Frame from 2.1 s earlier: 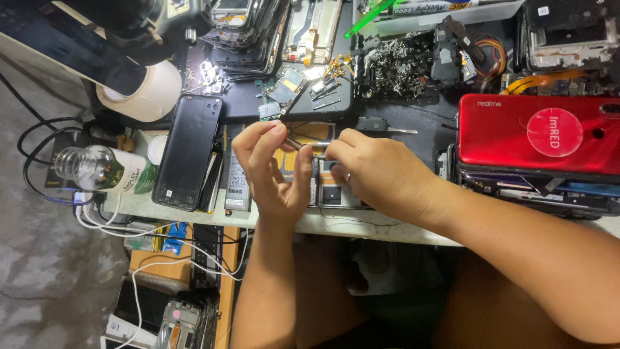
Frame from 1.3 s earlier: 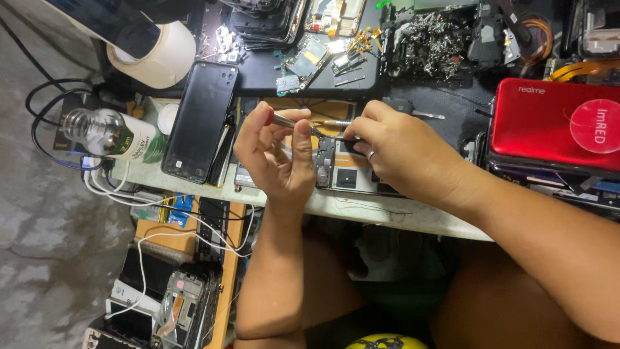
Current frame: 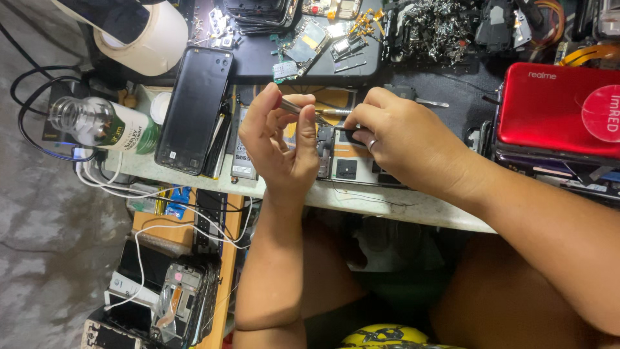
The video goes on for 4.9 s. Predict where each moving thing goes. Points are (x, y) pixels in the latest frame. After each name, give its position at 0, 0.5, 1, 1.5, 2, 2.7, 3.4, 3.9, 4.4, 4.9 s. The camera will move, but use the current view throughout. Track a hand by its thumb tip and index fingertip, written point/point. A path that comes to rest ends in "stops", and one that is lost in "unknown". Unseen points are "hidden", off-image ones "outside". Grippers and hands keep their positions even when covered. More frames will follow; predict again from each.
precision screwdriver with red cap: (299, 111) (301, 112) (304, 112) (279, 108) (289, 101) (302, 100) (312, 98) (313, 97) (308, 97) (308, 94)
opened smartphone with exposed internals: (356, 157) (358, 159) (358, 159) (357, 150) (357, 143) (357, 142) (361, 143) stops
left hand: (312, 112)/(270, 90) (317, 118)/(267, 94) (328, 117)/(275, 96) (293, 105)/(246, 89) (303, 103)/(260, 87) (310, 105)/(285, 82) (317, 101)/(298, 79) (318, 97)/(297, 71) (322, 101)/(292, 73) (316, 98)/(290, 70)
right hand: (357, 136)/(353, 129) (352, 133)/(356, 124) (340, 142)/(359, 128) (355, 189)/(345, 114) (359, 181)/(351, 108) (356, 182)/(350, 112) (359, 185)/(352, 111) stops

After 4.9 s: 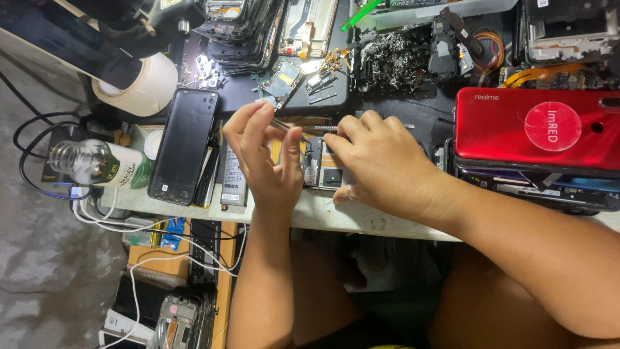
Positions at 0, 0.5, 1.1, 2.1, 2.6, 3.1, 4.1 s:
precision screwdriver with red cap: (285, 126) (283, 127) (289, 131) (273, 134) (273, 136) (273, 135) (294, 141)
left hand: (294, 129)/(267, 107) (290, 132)/(258, 110) (298, 136)/(267, 121) (291, 137)/(234, 119) (290, 143)/(241, 123) (292, 137)/(245, 123) (303, 144)/(276, 126)
right hand: (341, 205)/(330, 142) (341, 205)/(328, 140) (340, 204)/(329, 140) (327, 173)/(323, 139) (321, 144)/(332, 139) (328, 177)/(329, 136) (342, 195)/(328, 138)

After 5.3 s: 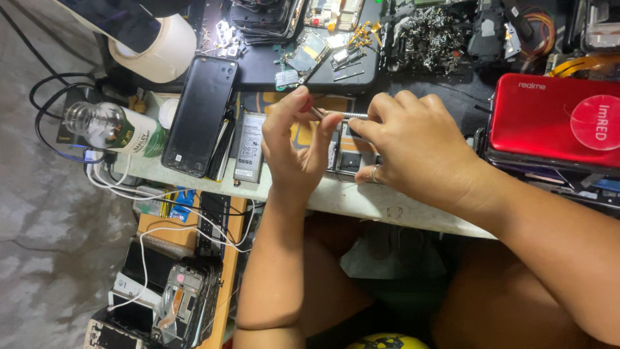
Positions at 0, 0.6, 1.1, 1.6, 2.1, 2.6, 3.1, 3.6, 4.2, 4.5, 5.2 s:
precision screwdriver with red cap: (318, 113) (324, 120) (327, 111) (326, 112) (316, 109) (296, 112) (305, 117) (299, 125) (302, 120) (304, 119) (309, 117)
left hand: (335, 116)/(296, 95) (340, 115)/(308, 90) (333, 115)/(313, 89) (338, 115)/(311, 91) (330, 112)/(298, 91) (312, 116)/(262, 96) (320, 121)/(272, 100) (315, 129)/(271, 115) (317, 121)/(281, 103) (319, 119)/(285, 101) (320, 122)/(292, 100)
right hand: (360, 184)/(356, 129) (368, 192)/(355, 133) (371, 188)/(358, 131) (369, 188)/(360, 135) (366, 189)/(357, 126) (360, 161)/(358, 127) (355, 145)/(372, 139) (356, 180)/(359, 142) (356, 183)/(352, 134) (356, 182)/(352, 137) (359, 185)/(353, 140)

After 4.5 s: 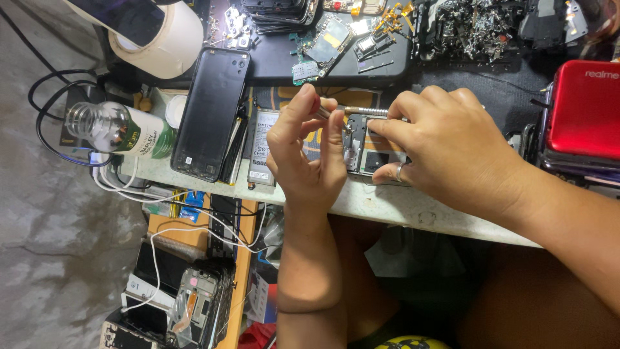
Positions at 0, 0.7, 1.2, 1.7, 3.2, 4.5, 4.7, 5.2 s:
precision screwdriver with red cap: (325, 113) (330, 110) (335, 114) (332, 109) (334, 117) (339, 116) (338, 115) (322, 109)
left hand: (341, 113)/(304, 93) (341, 115)/(312, 92) (338, 120)/(313, 99) (340, 117)/(314, 95) (340, 115)/(318, 100) (349, 115)/(321, 93) (355, 115)/(321, 90) (337, 112)/(296, 93)
right hand: (379, 181)/(375, 131) (381, 184)/(375, 135) (381, 185)/(376, 133) (380, 184)/(376, 136) (381, 184)/(371, 138) (382, 187)/(369, 146) stops

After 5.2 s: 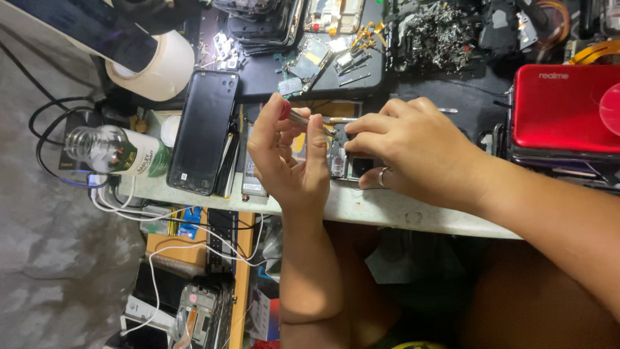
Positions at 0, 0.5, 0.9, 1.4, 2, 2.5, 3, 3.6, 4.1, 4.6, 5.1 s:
precision screwdriver with red cap: (303, 120) (302, 132) (300, 130) (301, 129) (300, 128) (304, 127) (306, 126) (304, 129) (312, 130) stops
left hand: (318, 123)/(278, 107) (316, 133)/(259, 118) (313, 130)/(262, 117) (318, 130)/(270, 116) (314, 129)/(272, 112) (317, 127)/(280, 111) (320, 130)/(281, 110) (327, 129)/(277, 112) (322, 129)/(285, 113) (319, 134)/(290, 116) (320, 134)/(292, 116)
right hand: (368, 185)/(351, 152) (355, 158)/(358, 142) (353, 147)/(366, 141) (350, 157)/(353, 131) (362, 191)/(344, 135) (363, 191)/(346, 136) (364, 190)/(348, 137) stops

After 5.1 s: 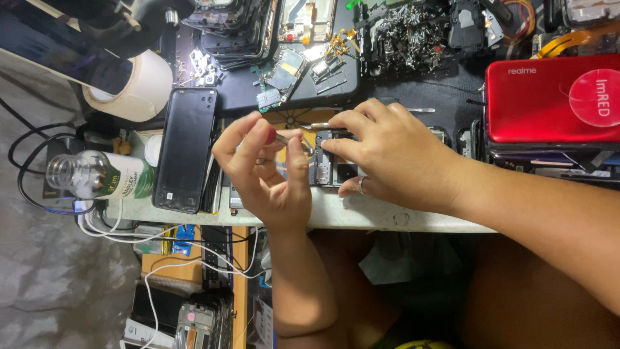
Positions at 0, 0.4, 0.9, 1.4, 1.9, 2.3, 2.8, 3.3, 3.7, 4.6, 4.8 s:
precision screwdriver with red cap: (285, 140) (281, 141) (281, 139) (283, 137) (263, 139) (267, 137) (277, 144) (288, 148) (274, 146) (290, 138) (295, 140)
left hand: (292, 144)/(259, 129) (294, 140)/(257, 131) (295, 138)/(255, 126) (293, 137)/(254, 120) (281, 139)/(231, 131) (284, 136)/(236, 126) (291, 144)/(232, 135) (303, 150)/(251, 138) (289, 147)/(239, 141) (304, 140)/(267, 127) (308, 141)/(272, 128)
right hand: (348, 195)/(327, 145) (347, 195)/(325, 146) (346, 193)/(327, 146) (350, 192)/(330, 147) (346, 194)/(327, 146) (345, 194)/(328, 146) (338, 167)/(336, 151) (328, 158)/(340, 149) (335, 158)/(337, 145) (347, 177)/(337, 151) (348, 175)/(338, 152)

